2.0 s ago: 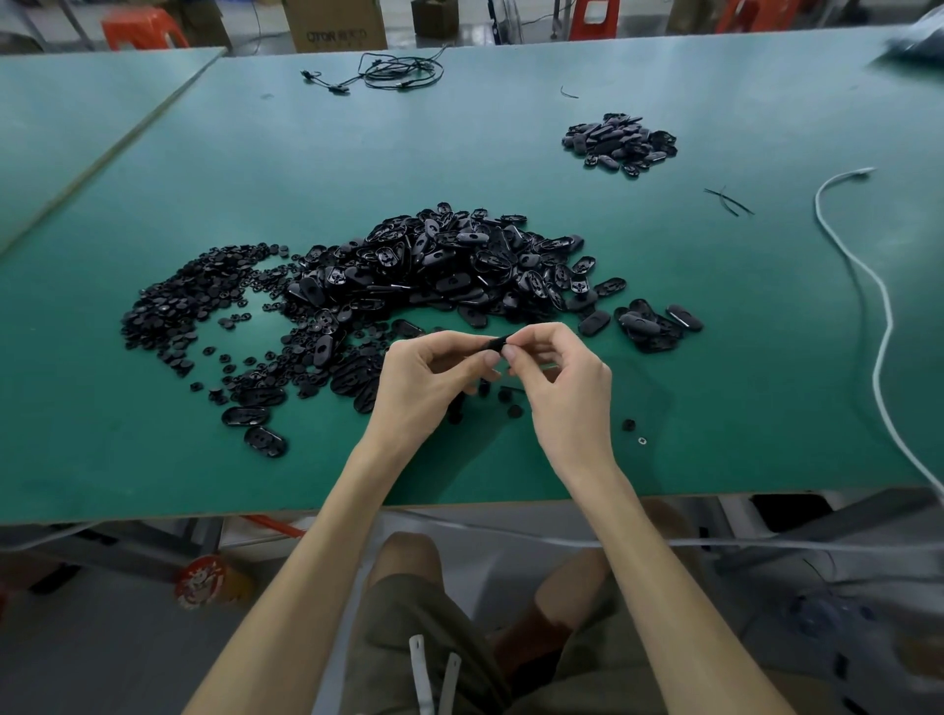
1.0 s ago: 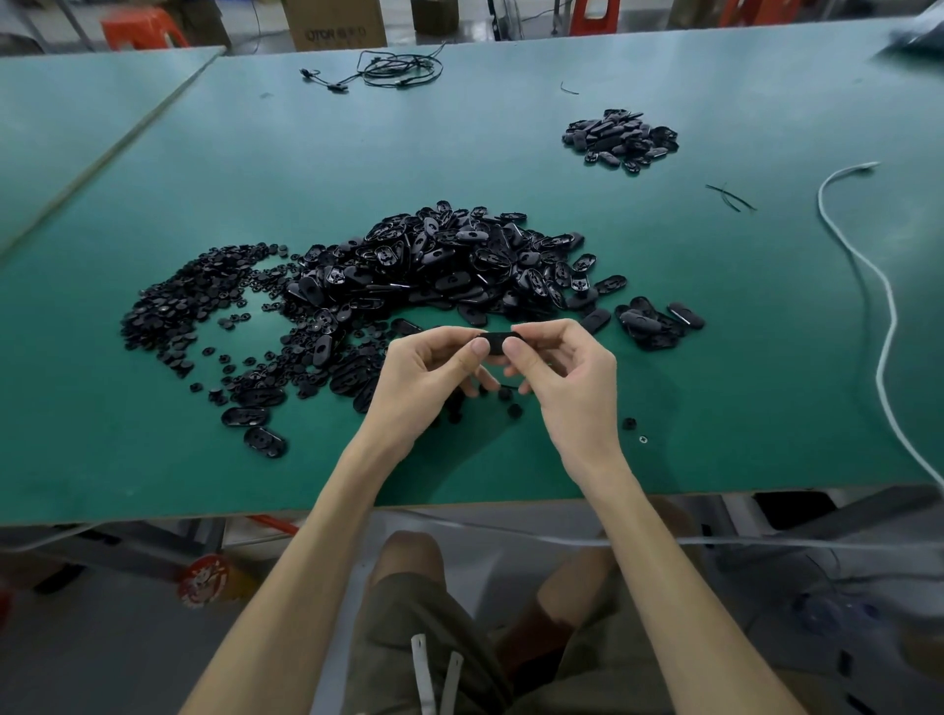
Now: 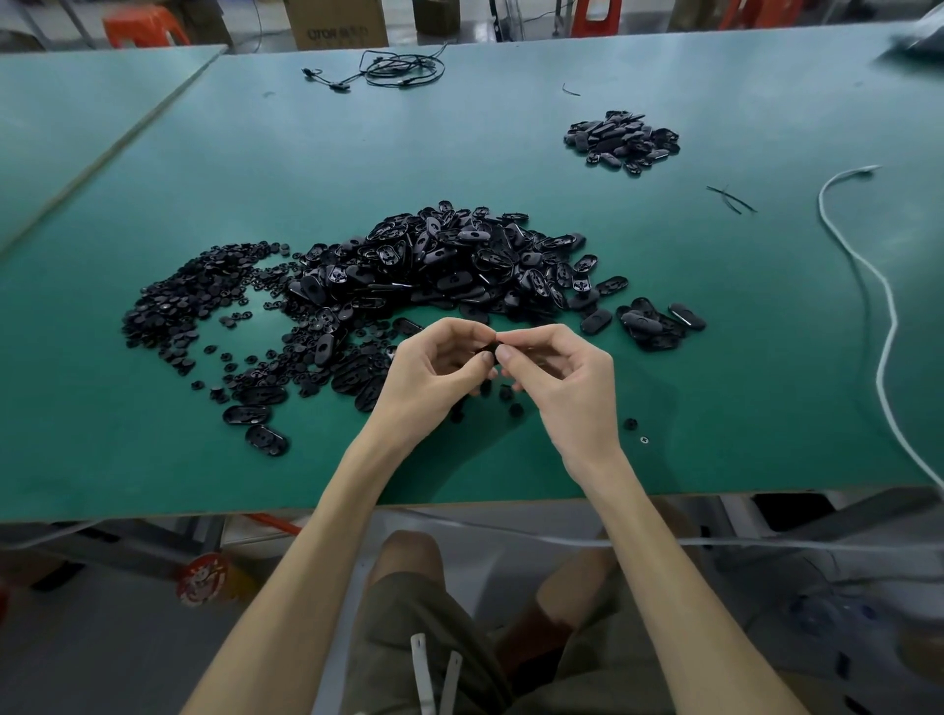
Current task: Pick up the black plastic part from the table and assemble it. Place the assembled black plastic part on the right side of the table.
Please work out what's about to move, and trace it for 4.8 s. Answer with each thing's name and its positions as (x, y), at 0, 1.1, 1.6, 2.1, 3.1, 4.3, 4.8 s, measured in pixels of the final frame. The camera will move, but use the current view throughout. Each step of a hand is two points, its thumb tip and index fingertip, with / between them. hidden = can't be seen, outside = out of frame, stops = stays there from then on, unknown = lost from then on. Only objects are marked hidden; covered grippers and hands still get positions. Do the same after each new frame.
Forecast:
black oval plastic shell: (493, 351) hidden (670, 312) stops
black oval plastic shell: hidden hidden (437, 347) (457, 344) (479, 349) (489, 345) (492, 346)
left hand: (486, 360)/(489, 346) (449, 332)/(460, 315) (443, 347)/(442, 319) (466, 352)/(449, 335) (463, 338)/(470, 323) (477, 339)/(481, 337) (480, 343)/(482, 341)
right hand: (502, 353)/(502, 343) (550, 338)/(543, 315) (574, 346)/(610, 299) (475, 382)/(485, 368) (506, 344)/(509, 348) (503, 353)/(505, 344) (502, 354)/(507, 349)

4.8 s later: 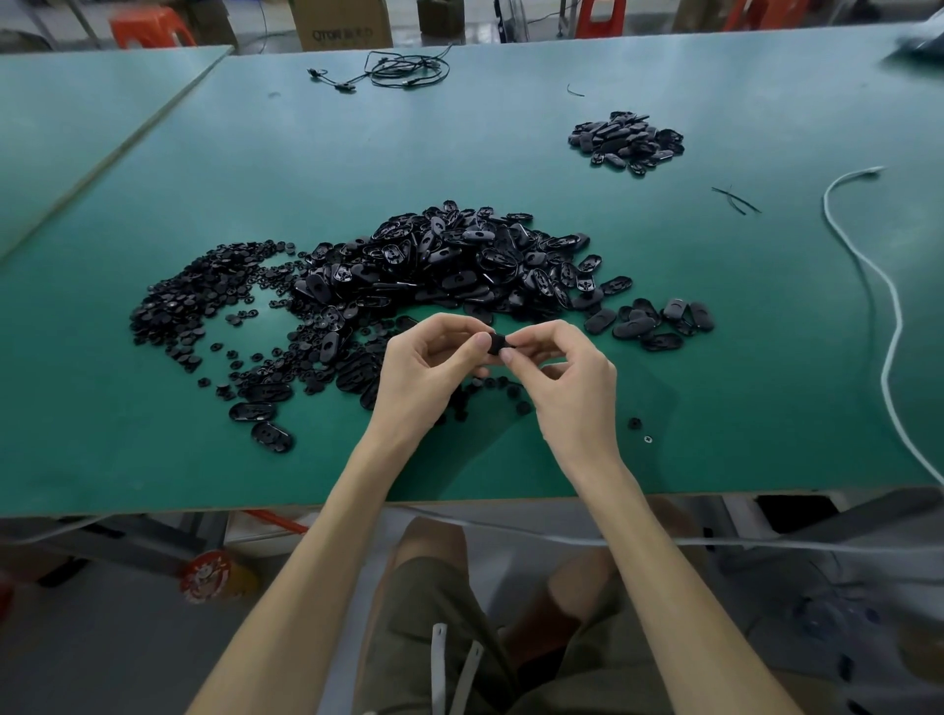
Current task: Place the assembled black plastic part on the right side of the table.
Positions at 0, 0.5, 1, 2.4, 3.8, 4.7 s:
left hand: (484, 340)/(486, 338) (477, 346)/(480, 326) (480, 347)/(483, 330) (489, 358)/(493, 342) (475, 336)/(485, 325) (440, 331)/(456, 312)
right hand: (506, 352)/(511, 346) (512, 350)/(494, 330) (522, 342)/(513, 326) (515, 351)/(504, 338) (528, 344)/(513, 314) (566, 337)/(596, 292)

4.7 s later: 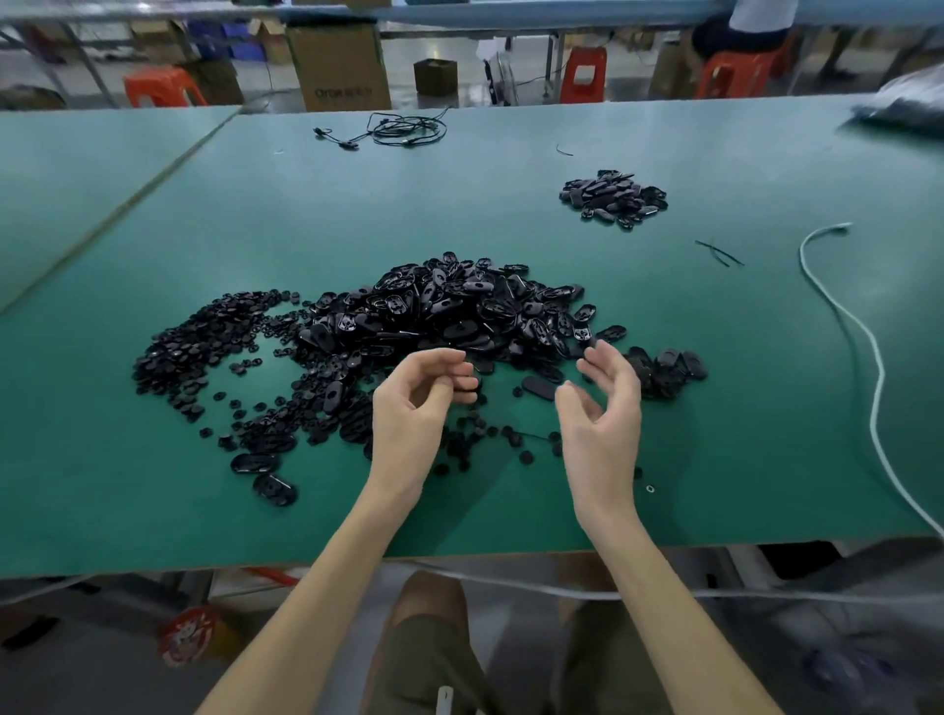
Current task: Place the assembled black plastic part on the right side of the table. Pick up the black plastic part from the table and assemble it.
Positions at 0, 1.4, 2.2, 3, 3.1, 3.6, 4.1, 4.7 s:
black oval plastic shell: hidden (436, 319) (492, 336) (490, 339) (491, 340) (492, 340) (496, 341) (500, 341)
left hand: (444, 381)/(460, 362) (434, 321)/(432, 317) (480, 347)/(487, 325) (482, 349)/(488, 330) (482, 349)/(488, 330) (485, 351)/(489, 332) (489, 357)/(489, 337) (498, 359)/(496, 339)
right hand: (567, 387)/(595, 343) (486, 367)/(485, 364) (511, 346)/(511, 333) (507, 346)/(514, 333) (508, 346)/(514, 333) (512, 345)/(516, 336) (505, 351)/(509, 343) (511, 352)/(516, 350)

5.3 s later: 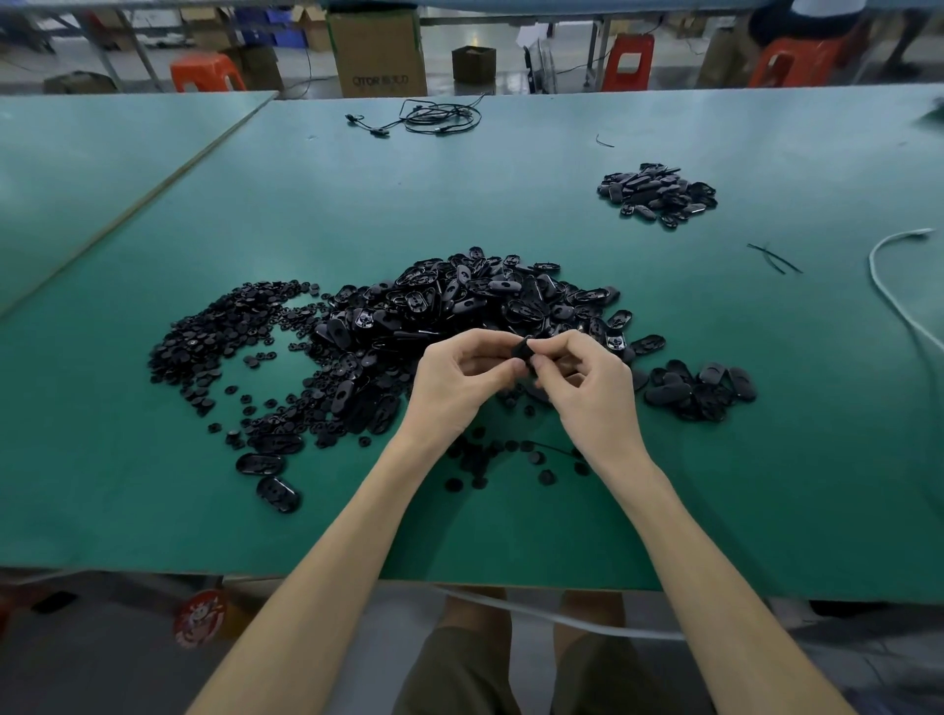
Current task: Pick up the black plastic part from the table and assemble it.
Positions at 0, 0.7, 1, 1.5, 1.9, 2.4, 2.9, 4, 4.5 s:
left hand: (519, 368)/(518, 345) (501, 348)/(504, 330) (500, 348)/(503, 331) (501, 350)/(504, 334) (505, 356)/(500, 343) (513, 360)/(508, 350) (519, 368)/(515, 351) (514, 363)/(512, 355) (512, 373)/(508, 362)
right hand: (539, 361)/(531, 351) (537, 360)/(523, 330) (535, 362)/(519, 323) (533, 363)/(519, 330) (528, 364)/(517, 339) (527, 362)/(524, 357) (535, 361)/(540, 352) (537, 356)/(531, 342) (526, 369)/(525, 357)

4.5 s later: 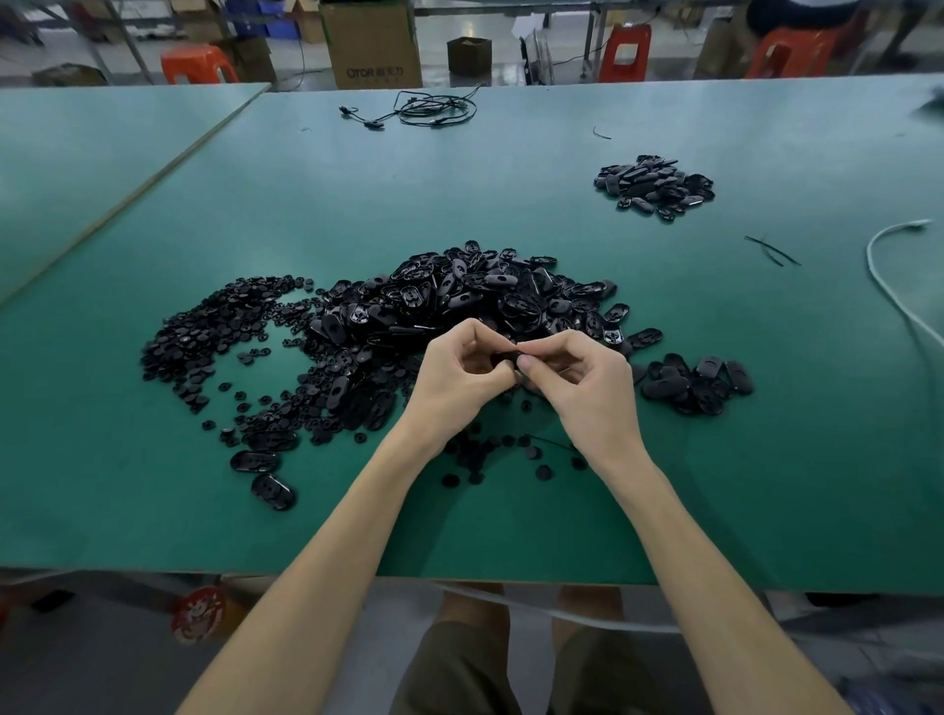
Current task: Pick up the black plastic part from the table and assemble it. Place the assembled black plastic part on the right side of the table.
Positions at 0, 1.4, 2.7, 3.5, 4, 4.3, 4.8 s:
black oval plastic shell: (509, 357) (691, 324) (678, 337) stops
black oval plastic shell: hidden hidden (472, 334) (482, 340) (493, 345) (509, 345) (521, 340)
left hand: (509, 367)/(505, 356) (520, 374)/(526, 340) (496, 334)/(483, 315) (498, 343)/(494, 326) (510, 350)/(509, 330) (501, 359)/(508, 331) (518, 357)/(515, 345)
right hand: (523, 363)/(522, 352) (679, 344)/(697, 318) (497, 408)/(501, 391) (518, 378)/(520, 381) (531, 360)/(534, 364) (535, 362)/(534, 349) (540, 358)/(543, 346)

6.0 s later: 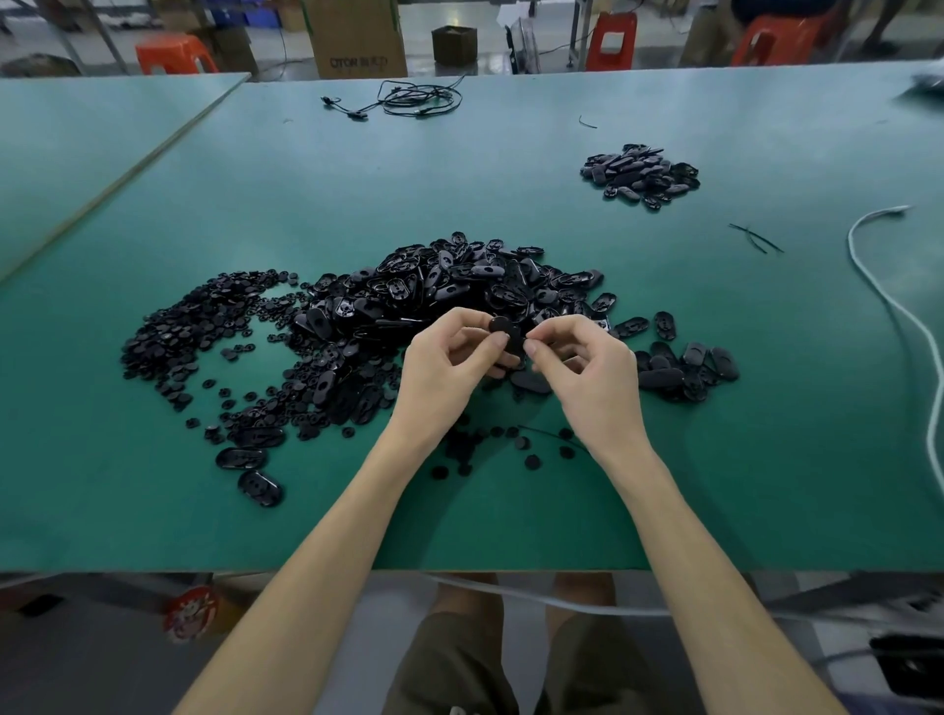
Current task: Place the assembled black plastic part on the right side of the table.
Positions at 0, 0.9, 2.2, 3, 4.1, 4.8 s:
black oval plastic shell: (506, 333) (512, 342) (513, 339) (507, 342) (497, 352) (504, 351)
left hand: (502, 342)/(497, 335) (494, 343)/(507, 329) (504, 350)/(504, 326) (504, 344)/(502, 330) (496, 364)/(500, 347) (504, 355)/(503, 343)
right hand: (528, 347)/(529, 342) (530, 349)/(528, 345) (530, 348)/(516, 328) (536, 348)/(511, 328) (515, 361)/(510, 348) (529, 355)/(507, 352)

